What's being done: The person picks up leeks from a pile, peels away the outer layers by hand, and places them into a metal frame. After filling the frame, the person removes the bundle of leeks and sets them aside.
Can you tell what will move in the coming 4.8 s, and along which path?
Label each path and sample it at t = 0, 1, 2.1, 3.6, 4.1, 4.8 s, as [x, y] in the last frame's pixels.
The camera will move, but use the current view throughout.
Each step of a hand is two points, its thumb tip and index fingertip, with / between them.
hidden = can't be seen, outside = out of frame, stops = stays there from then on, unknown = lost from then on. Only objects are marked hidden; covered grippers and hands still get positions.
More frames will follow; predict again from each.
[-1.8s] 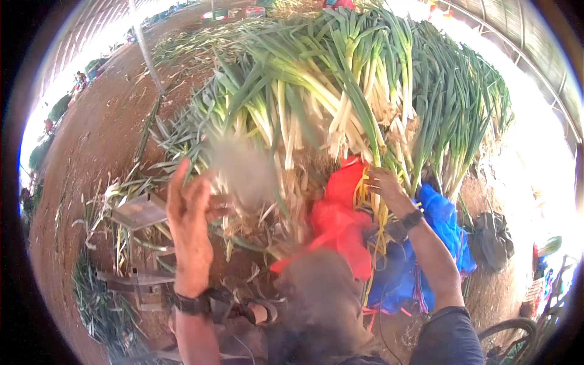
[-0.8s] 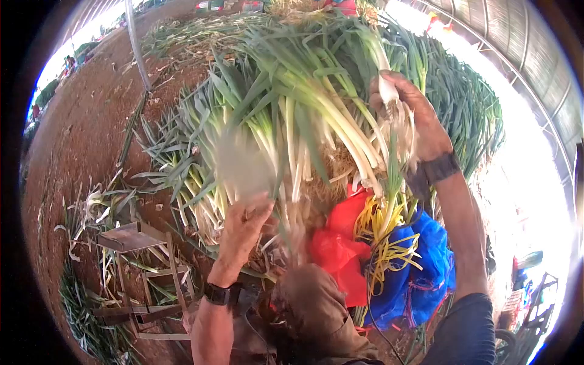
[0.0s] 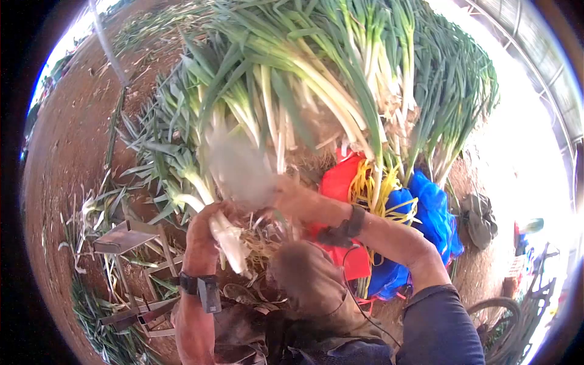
bunch of leeks: [203, 196] [203, 193] [256, 295] outside hidden outside
left hand: [213, 211]/[223, 198] [228, 210]/[231, 210] [277, 304]/[267, 280] outside outside outside
right hand: [253, 212]/[241, 201] [352, 119]/[358, 103] [284, 302]/[285, 290] outside unknown

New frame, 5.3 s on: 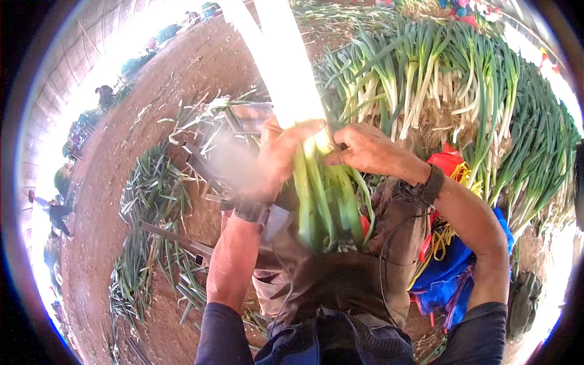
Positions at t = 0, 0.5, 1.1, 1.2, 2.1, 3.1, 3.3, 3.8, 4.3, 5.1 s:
bunch of leeks: [304, 123] [313, 152] [314, 153] [320, 152] [340, 170] [305, 160] [299, 157] [323, 154] [323, 146] [424, 172]
long green leek leaf: [351, 178] [370, 140] [406, 31] [354, 36] hidden hidden hidden hidden hidden hidden
left hand: [316, 121]/[321, 116] [330, 157]/[333, 142] [322, 179]/[325, 163] [327, 180]/[332, 170] [341, 200]/[344, 188] [311, 191]/[317, 181] [312, 186]/[316, 176] [298, 136]/[306, 124] [327, 120]/[332, 108] [297, 135]/[299, 98]
right hand: [327, 159]/[343, 150] [352, 65]/[341, 75] [387, 39]/[389, 37] [338, 49]/[349, 46] [391, 34]/[401, 40] [326, 60]/[297, 74] [301, 110]/[277, 118] [314, 95]/[298, 74] [322, 61]/[300, 54] unknown

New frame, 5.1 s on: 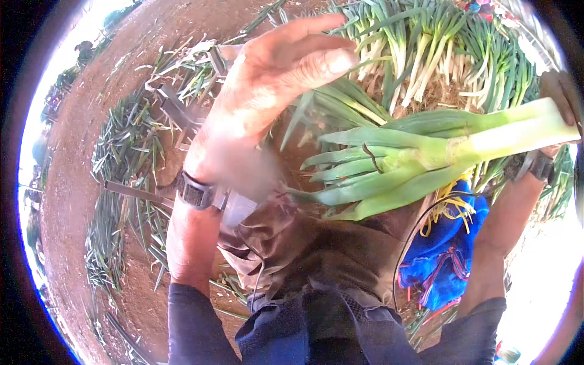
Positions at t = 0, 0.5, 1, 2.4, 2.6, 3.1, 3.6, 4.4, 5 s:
bunch of leeks: [456, 149] [452, 149] [444, 132] [315, 36] [134, 40] hidden [173, 108] [210, 84] [234, 83]
left hand: [350, 62]/[341, 23] [348, 174]/[350, 168] [352, 162]/[370, 141] outside unknown

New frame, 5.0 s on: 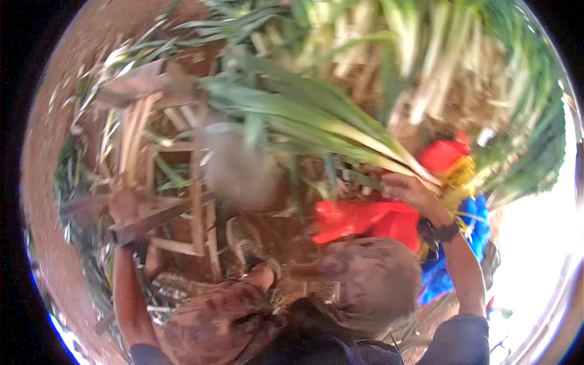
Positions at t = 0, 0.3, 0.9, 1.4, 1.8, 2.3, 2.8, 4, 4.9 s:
bunch of leeks: [128, 178] [133, 188] [133, 320] stops
bunch of leeks: [342, 132] [346, 134] [373, 131] [522, 134] [513, 280] [428, 341] [350, 239] [368, 260] [341, 258]
left hand: [139, 192]/[133, 177] [132, 216]/[128, 202] [92, 275]/[83, 256] unknown
right hand: [393, 192]/[389, 179] [428, 173]/[432, 162] [433, 170]/[440, 146] unknown

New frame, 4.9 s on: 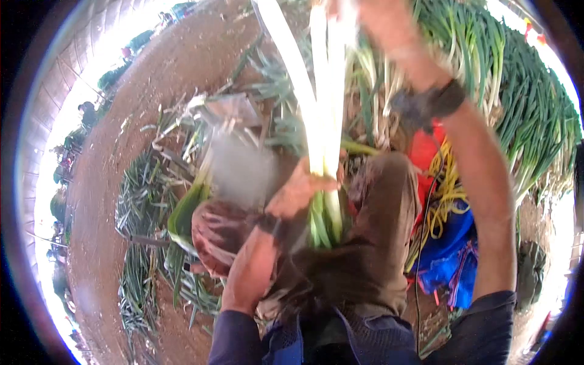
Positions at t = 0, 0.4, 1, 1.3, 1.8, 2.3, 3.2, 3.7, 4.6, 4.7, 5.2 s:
bunch of leeks: [324, 151] [233, 112] [53, 150] hidden [134, 245] [230, 184] [232, 180] [226, 195] [219, 201] [219, 201] [221, 205]
left hand: [337, 185]/[337, 155] [242, 99]/[236, 77] unknown
right hand: [327, 31]/[319, 9] [378, 94]/[375, 80] [344, 112]/[334, 90] [319, 105]/[310, 90] [342, 111]/[337, 100] [270, 126]/[272, 122] [234, 147]/[237, 139] [228, 150]/[232, 155] [232, 170]/[220, 159] stops

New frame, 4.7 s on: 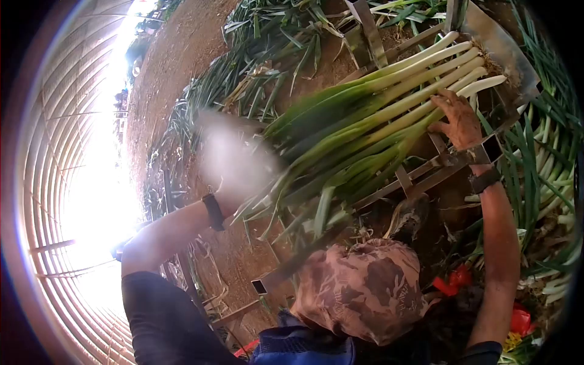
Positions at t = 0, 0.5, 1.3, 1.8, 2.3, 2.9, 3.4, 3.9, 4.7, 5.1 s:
bunch of leeks: [381, 137] [377, 137] [406, 114] stops
single leek: [529, 214] [529, 214] [529, 214] [516, 251] hidden [563, 262] [526, 269] [522, 238] [539, 205] [526, 216]
left hand: [241, 174]/[250, 159] [242, 203]/[256, 188] [277, 167]/[295, 148] outside/[422, 353] unknown
right hand: [435, 124]/[434, 93] [435, 123]/[432, 91] [518, 316]/[522, 305] [502, 307]/[504, 306] unknown

